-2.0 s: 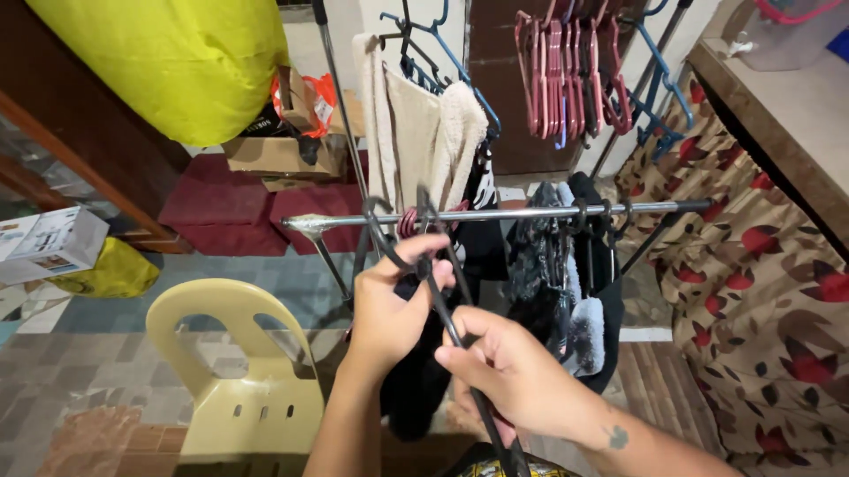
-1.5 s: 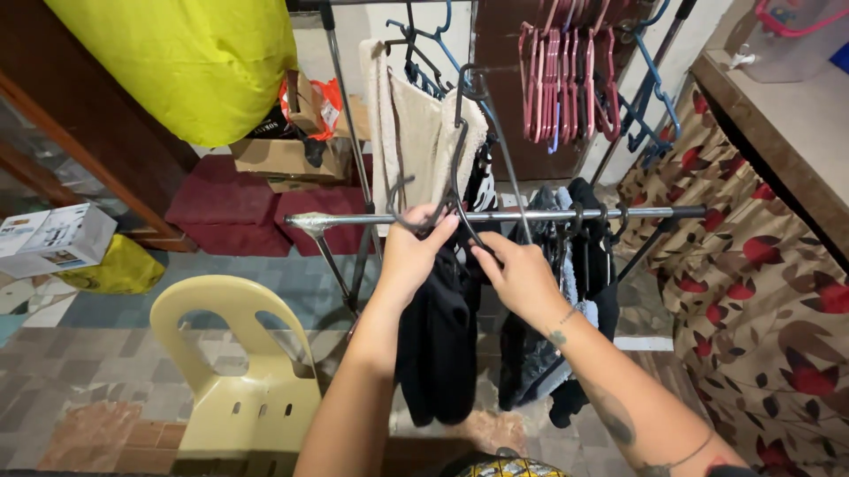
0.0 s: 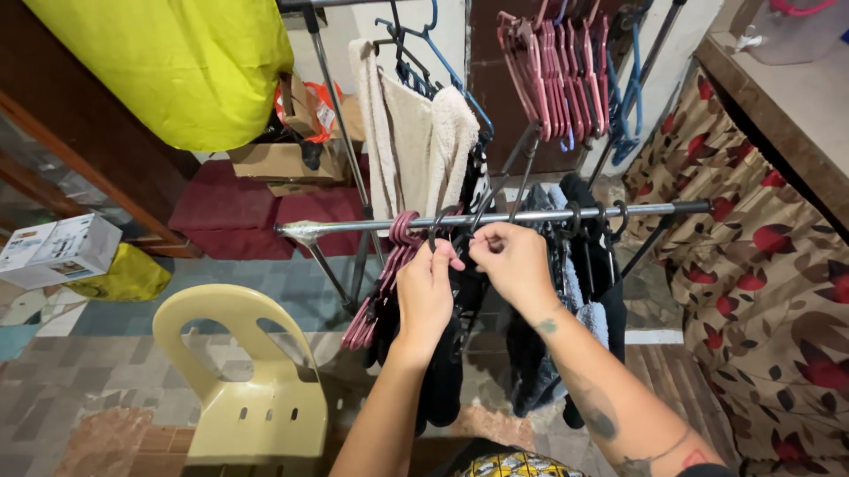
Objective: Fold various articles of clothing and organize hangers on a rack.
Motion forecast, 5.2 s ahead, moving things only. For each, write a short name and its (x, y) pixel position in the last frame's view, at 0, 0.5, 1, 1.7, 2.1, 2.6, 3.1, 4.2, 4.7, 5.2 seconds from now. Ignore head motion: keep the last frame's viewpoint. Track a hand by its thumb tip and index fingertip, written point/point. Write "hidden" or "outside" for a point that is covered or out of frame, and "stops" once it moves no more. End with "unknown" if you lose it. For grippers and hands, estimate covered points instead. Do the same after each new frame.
black shorts: (443, 364) (440, 366) (444, 365) (440, 365) (442, 366) (440, 366) (446, 371) (443, 373) (447, 376) (427, 382)
black plastic hanger: (488, 219) (484, 226) (493, 212) (485, 219) (485, 222) (492, 217) (500, 207) (531, 194) (502, 216) (556, 173)
left hand: (443, 243)/(453, 253) (428, 237)/(441, 252) (439, 244)/(452, 254) (427, 242)/(441, 256) (425, 242)/(441, 254) (442, 249)/(453, 258) (449, 251)/(457, 256) (467, 277)/(468, 274) (460, 248)/(469, 250) (455, 266)/(457, 257)
right hand: (476, 241)/(477, 238) (536, 229)/(516, 257) (476, 241)/(475, 223) (498, 247)/(487, 257) (568, 264)/(543, 313) (536, 197)/(526, 187) (492, 242)/(494, 222) (459, 240)/(448, 230) (469, 290)/(476, 288) (547, 192)/(549, 207)

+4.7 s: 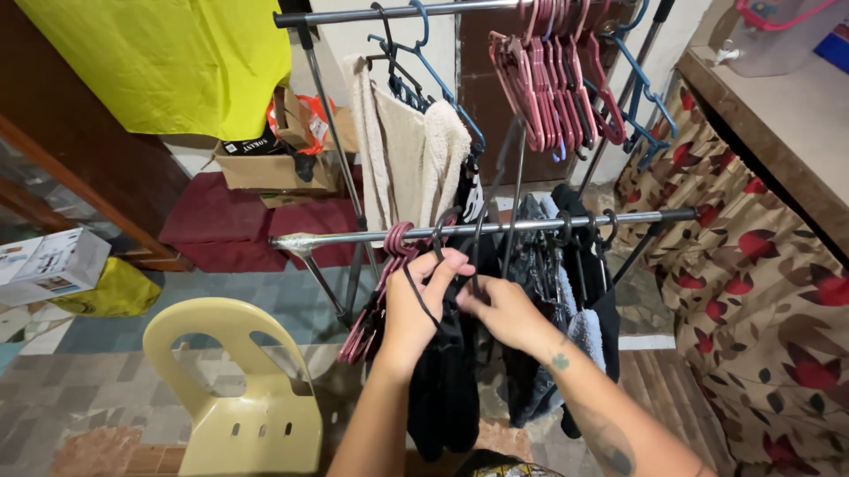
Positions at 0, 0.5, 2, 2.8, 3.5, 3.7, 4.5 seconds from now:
black shorts: (442, 384) (423, 390) (427, 403) (432, 373) (433, 376) (437, 368) (407, 432)
black plastic hanger: (494, 225) (544, 182) (487, 203) (491, 194) (530, 85) (515, 79) hidden
left hand: (453, 257)/(462, 259) (448, 275)/(450, 266) (486, 339)/(488, 330) (415, 256)/(427, 251) (458, 268)/(464, 265) (457, 268)/(462, 269) (338, 434)/(356, 416)
right hand: (463, 298)/(470, 296) (536, 201)/(539, 215) (469, 227)/(475, 226) (488, 227)/(490, 227) (522, 83)/(523, 100) (510, 79)/(521, 85) (426, 377)/(423, 379)

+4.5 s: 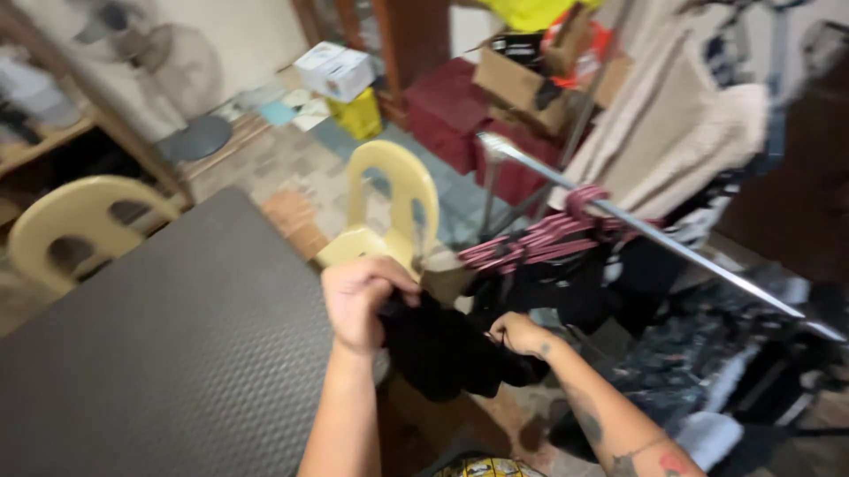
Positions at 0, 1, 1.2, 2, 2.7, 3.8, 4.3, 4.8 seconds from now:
black shorts: (448, 351) (233, 430) (235, 433) (218, 384) (144, 410) (63, 404) (134, 353) (96, 361)
left hand: (398, 291)/(419, 292) (217, 443)/(225, 439) (124, 430)/(153, 417) (232, 443)/(241, 422) (21, 432)/(51, 411) (12, 398)/(78, 395) (0, 401)/outside outside
right hand: (496, 335)/(492, 335) (198, 335)/(185, 344) (259, 343)/(250, 321) (204, 332)/(162, 341) (228, 413)/(214, 431) (258, 421)/(244, 420) (272, 307)/(270, 300) (207, 255)/(210, 235)

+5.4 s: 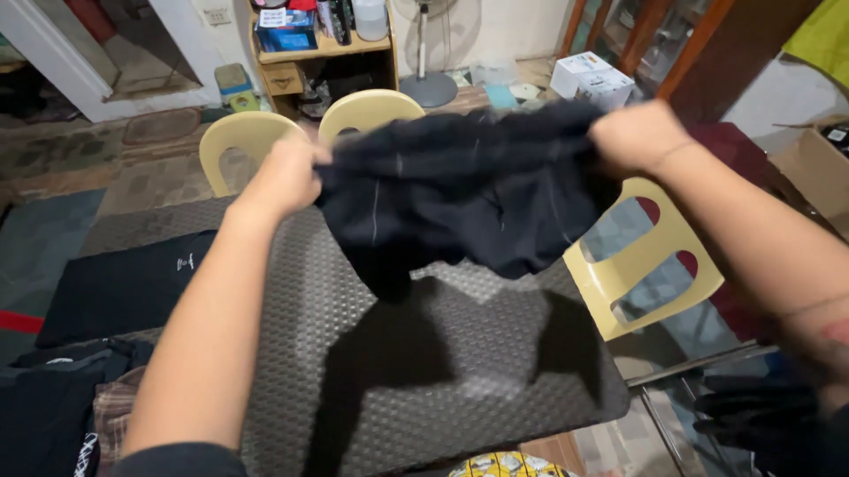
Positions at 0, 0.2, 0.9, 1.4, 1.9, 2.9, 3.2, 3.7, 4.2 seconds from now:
black shorts: (458, 199) (446, 200) (468, 295) (468, 285) (473, 281) (467, 258) (495, 215) (478, 246) (465, 269)
left hand: (311, 169)/(321, 153) (293, 152)/(303, 141) (450, 240)/(449, 229) (482, 202)/(495, 201) (467, 228)/(472, 205) (480, 143)/(496, 159) (448, 306)/(440, 256) (442, 171)/(459, 183) (473, 234)/(479, 208)
right hand: (604, 140)/(614, 126) (602, 121)/(606, 123) (514, 223)/(510, 213) (510, 182)/(509, 174) (488, 225)/(482, 232) (475, 179)/(486, 120) (575, 67)/(565, 43) (510, 180)/(511, 165) (476, 239)/(471, 241)

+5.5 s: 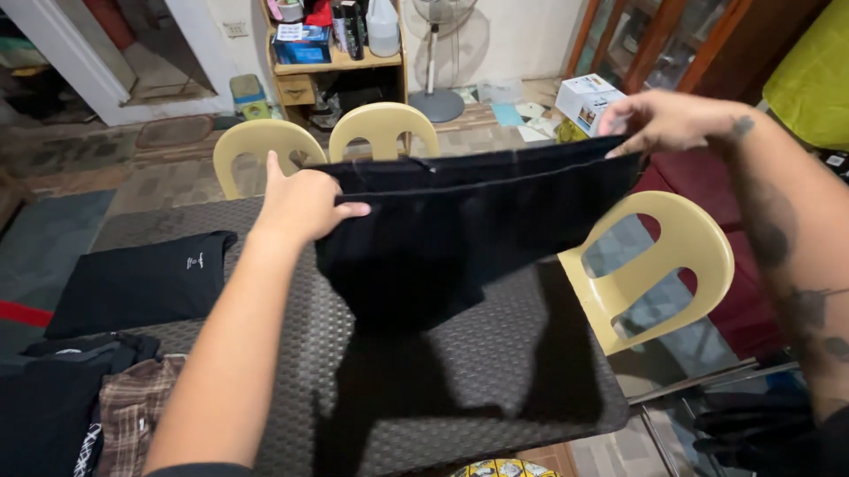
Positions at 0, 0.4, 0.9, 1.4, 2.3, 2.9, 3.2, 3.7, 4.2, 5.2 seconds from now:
black shorts: (451, 232) (470, 242) (461, 221) (467, 224) (451, 235) (475, 198) (465, 253) (475, 347) stops
left hand: (365, 213)/(332, 207) (330, 199)/(319, 176) (297, 150)/(296, 132) (326, 162)/(330, 142) (428, 165)/(431, 118) (388, 156)/(404, 132) (393, 310)/(415, 292) (450, 455)/(448, 388) (471, 438)/(475, 400) (489, 439)/(489, 435)
right hand: (623, 144)/(608, 133) (601, 148)/(586, 153) (630, 151)/(634, 137) (596, 111)/(605, 95) (521, 199)/(505, 146) (531, 164)/(552, 132) (529, 321)/(522, 292) (516, 433)/(512, 409) (581, 404)/(588, 417) (523, 367)/(511, 366)

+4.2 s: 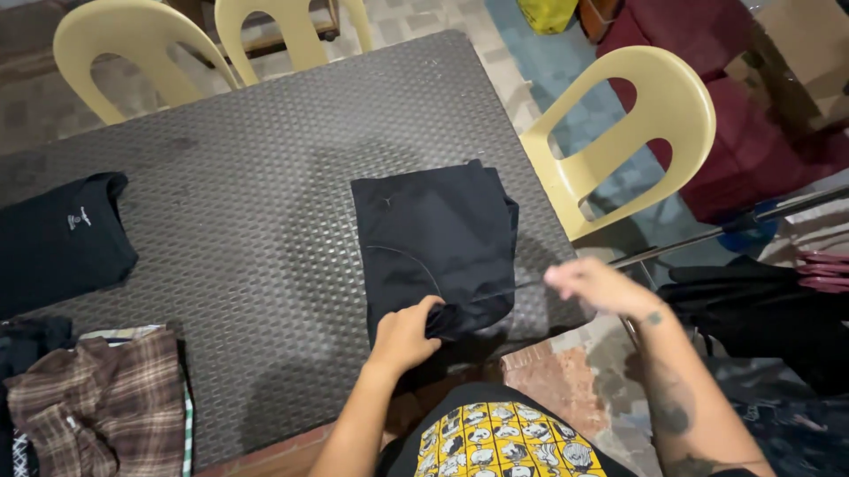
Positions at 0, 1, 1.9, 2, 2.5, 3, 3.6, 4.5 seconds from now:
black shorts: (435, 252) (437, 254) (440, 254) (444, 253) (443, 255) (441, 255) (442, 267) (449, 261)
left hand: (439, 340)/(440, 303) (457, 338)/(457, 335) (475, 347)/(475, 341) (475, 346)/(475, 341) (470, 343)/(476, 337) (470, 337)/(469, 321) (417, 356)/(416, 313) (405, 292)/(399, 273)
right hand: (547, 290)/(554, 299) (487, 262)/(475, 262) (475, 298)/(468, 296) (479, 299)/(478, 302) (494, 304)/(500, 292) (473, 345)/(466, 305) (514, 341)/(491, 320) (496, 248)/(472, 220)

